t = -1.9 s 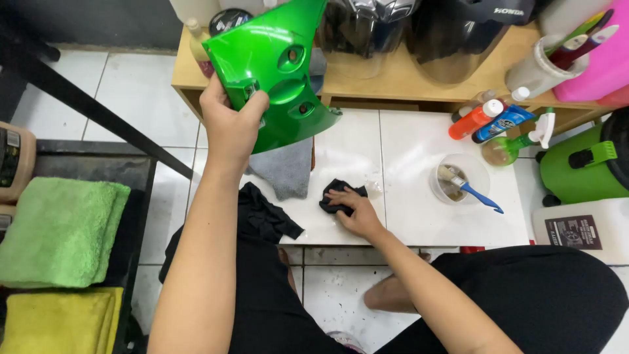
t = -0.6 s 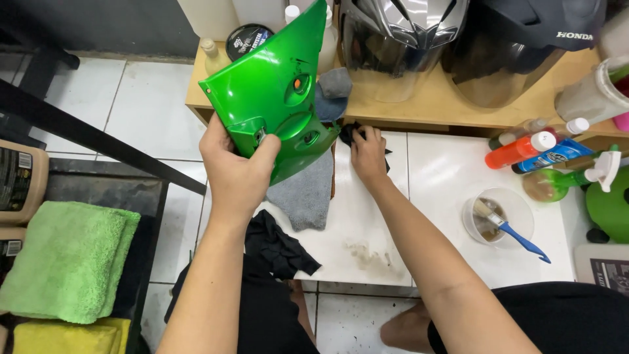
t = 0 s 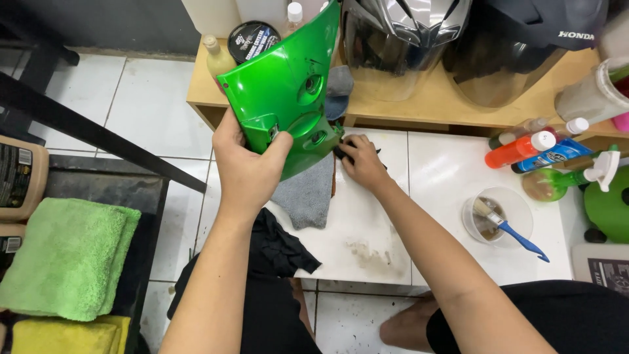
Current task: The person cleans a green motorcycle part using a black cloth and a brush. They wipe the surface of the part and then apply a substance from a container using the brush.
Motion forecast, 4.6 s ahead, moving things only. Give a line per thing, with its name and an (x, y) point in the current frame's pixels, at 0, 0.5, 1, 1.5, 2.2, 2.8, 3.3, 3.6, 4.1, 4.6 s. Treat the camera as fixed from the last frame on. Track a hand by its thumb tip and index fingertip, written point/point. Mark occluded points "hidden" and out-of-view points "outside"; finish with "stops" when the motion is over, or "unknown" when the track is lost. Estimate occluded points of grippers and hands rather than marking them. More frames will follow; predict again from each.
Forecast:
green motorcycle fairing panel: (287, 103) (289, 104) (298, 117) (295, 116) (315, 115) (306, 130) (303, 133) (308, 137) stops
black cloth: (350, 149) (347, 151) (349, 229) (419, 174) (365, 232) (389, 266) (362, 239) (347, 252) (351, 224) (364, 223)
left hand: (277, 141)/(271, 109) (280, 137)/(271, 108) (292, 143)/(283, 130) (281, 152)/(279, 117) (299, 148)/(298, 118) (293, 161)/(291, 127) (297, 162)/(286, 147) (302, 162)/(289, 152) (305, 164)/(293, 156) (304, 165)/(294, 155)
right hand: (344, 157)/(338, 149) (351, 158)/(339, 148) (359, 235)/(337, 228) (429, 181)/(422, 164) (382, 241)/(370, 233) (391, 264)/(400, 261) (370, 223)/(389, 226) (334, 269)/(356, 236) (351, 227)/(361, 232) (357, 235)/(359, 227)

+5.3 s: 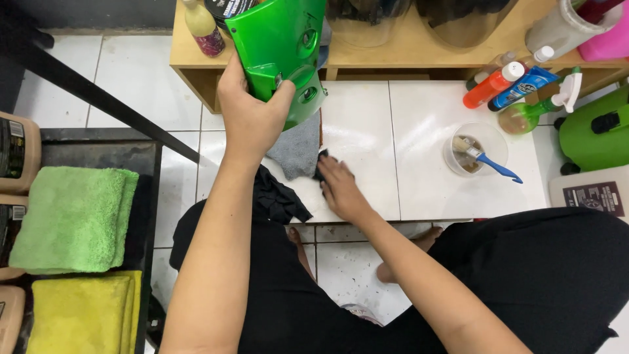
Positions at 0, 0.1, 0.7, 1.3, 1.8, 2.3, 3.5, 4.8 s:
green motorcycle fairing panel: (286, 57) (284, 57) (282, 58) (290, 53) (299, 55) (294, 55) (290, 58) (303, 57)
black cloth: (322, 167) (314, 193) (334, 199) (344, 185) (323, 194) (391, 136) (418, 109) (418, 109)
black cloth: (278, 199) (278, 199) (278, 199) (278, 199) (278, 199) (278, 199) (308, 190) (366, 186)
left hand: (284, 83)/(273, 73) (282, 84)/(273, 63) (281, 82)/(269, 66) (286, 85)/(278, 65) (295, 81)/(283, 72) (289, 82)/(279, 71) (286, 84)/(277, 71) (299, 87)/(287, 76)
right hand: (322, 183)/(318, 161) (319, 210)/(307, 193) (343, 215)/(330, 202) (344, 210)/(325, 192) (323, 214)/(311, 204) (386, 127)/(378, 128) (311, 204)/(301, 183) (360, 204)/(360, 183)

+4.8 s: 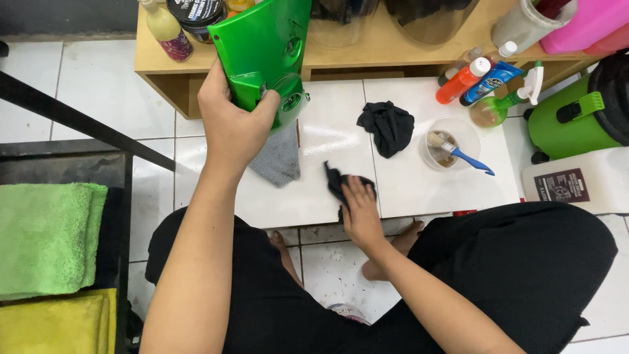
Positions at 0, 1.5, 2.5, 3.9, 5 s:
black cloth: (347, 187) (344, 155) (307, 207) (327, 160) (311, 225)
left hand: (267, 93)/(254, 83) (251, 97)/(243, 62) (260, 99)/(254, 72) (249, 88)/(238, 74) (249, 88)/(238, 69)
right hand: (344, 205)/(342, 184) (351, 158)/(349, 144) (310, 215)/(294, 202) (328, 182)/(316, 163) (314, 214)/(300, 208)

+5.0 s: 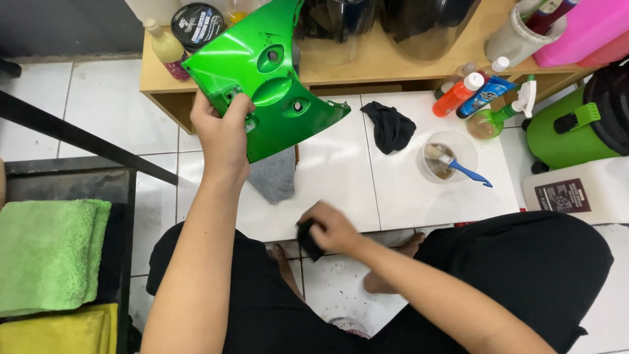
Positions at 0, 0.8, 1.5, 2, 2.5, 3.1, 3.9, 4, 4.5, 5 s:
green motorcycle fairing panel: (260, 87) (237, 90) (250, 88) (261, 87) (266, 87) (266, 86) (269, 91) (265, 88) (264, 86) (276, 87)
black cloth: (311, 238) (353, 108) (348, 218) (382, 173) (370, 189) (319, 274) (267, 249) (272, 234) (285, 209) (388, 172)
left hand: (249, 107)/(238, 90) (226, 120)/(217, 93) (240, 114)/(232, 85) (251, 115)/(246, 84) (255, 115)/(250, 83) (258, 110)/(248, 101) (264, 111)/(255, 99) (254, 118)/(249, 87) (256, 113)/(250, 82) (270, 110)/(259, 102)
right hand: (313, 227)/(300, 221) (347, 117)/(357, 101) (367, 223)/(349, 220) (384, 200)/(382, 195) (378, 189)/(379, 166) (328, 270)/(325, 261) (275, 267)/(267, 253) (281, 239)/(280, 228) (289, 221)/(287, 212) (391, 171)/(396, 166)

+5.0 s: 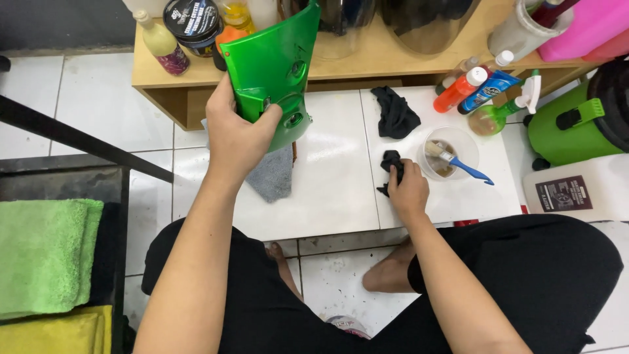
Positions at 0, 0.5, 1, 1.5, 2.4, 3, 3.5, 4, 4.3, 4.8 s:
green motorcycle fairing panel: (276, 84) (282, 87) (277, 85) (273, 83) (274, 78) (269, 74) (261, 73) (259, 75) (256, 77) (252, 78)
black cloth: (391, 169) (301, 228) (303, 213) (373, 112) (344, 120) (362, 107) (307, 132) (319, 256) (332, 169) (280, 251)
left hand: (270, 107)/(259, 99) (267, 116)/(265, 87) (264, 115)/(260, 87) (261, 118)/(257, 89) (263, 117)/(259, 86) (260, 115)/(256, 86) (254, 111)/(249, 84) (252, 116)/(247, 86) (251, 118)/(244, 89) (256, 110)/(242, 101)
right hand: (394, 168)/(400, 164) (312, 231)/(306, 218) (310, 229)/(306, 214) (376, 111)/(379, 108) (347, 131)/(345, 124) (373, 114)/(373, 95) (316, 149)/(301, 134) (329, 256)/(321, 258) (357, 164)/(343, 156) (295, 261)/(295, 252)

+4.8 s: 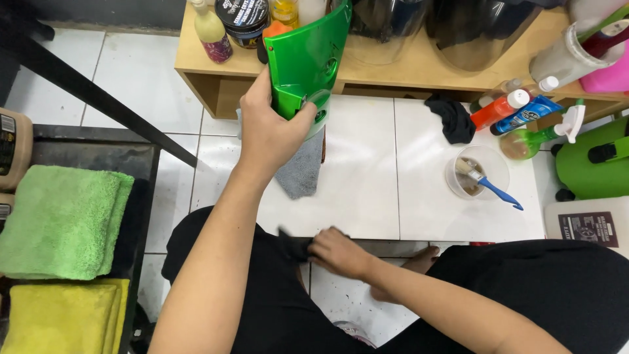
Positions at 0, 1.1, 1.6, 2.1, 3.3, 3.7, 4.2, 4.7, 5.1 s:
green motorcycle fairing panel: (309, 71) (317, 75) (318, 76) (317, 75) (374, 131) (497, 143) (585, 179) (571, 273) (507, 309)
black cloth: (295, 247) (322, 295) (391, 160) (356, 170) (304, 202) stops
left hand: (307, 104)/(296, 93) (314, 106)/(303, 96) (316, 106)/(307, 92) (305, 112)/(307, 81) (383, 165)/(369, 147) (454, 159)/(455, 145) (573, 181)/(548, 146) (553, 284)/(582, 237) (511, 302)/(515, 272)
right hand: (309, 259)/(311, 250) (319, 291)/(304, 277) (425, 127)/(420, 140) (363, 193)/(349, 173) (406, 159)/(398, 150) (553, 160)/(548, 140) (626, 198)/(619, 174) (606, 290)/(611, 273) (553, 320)/(549, 308)

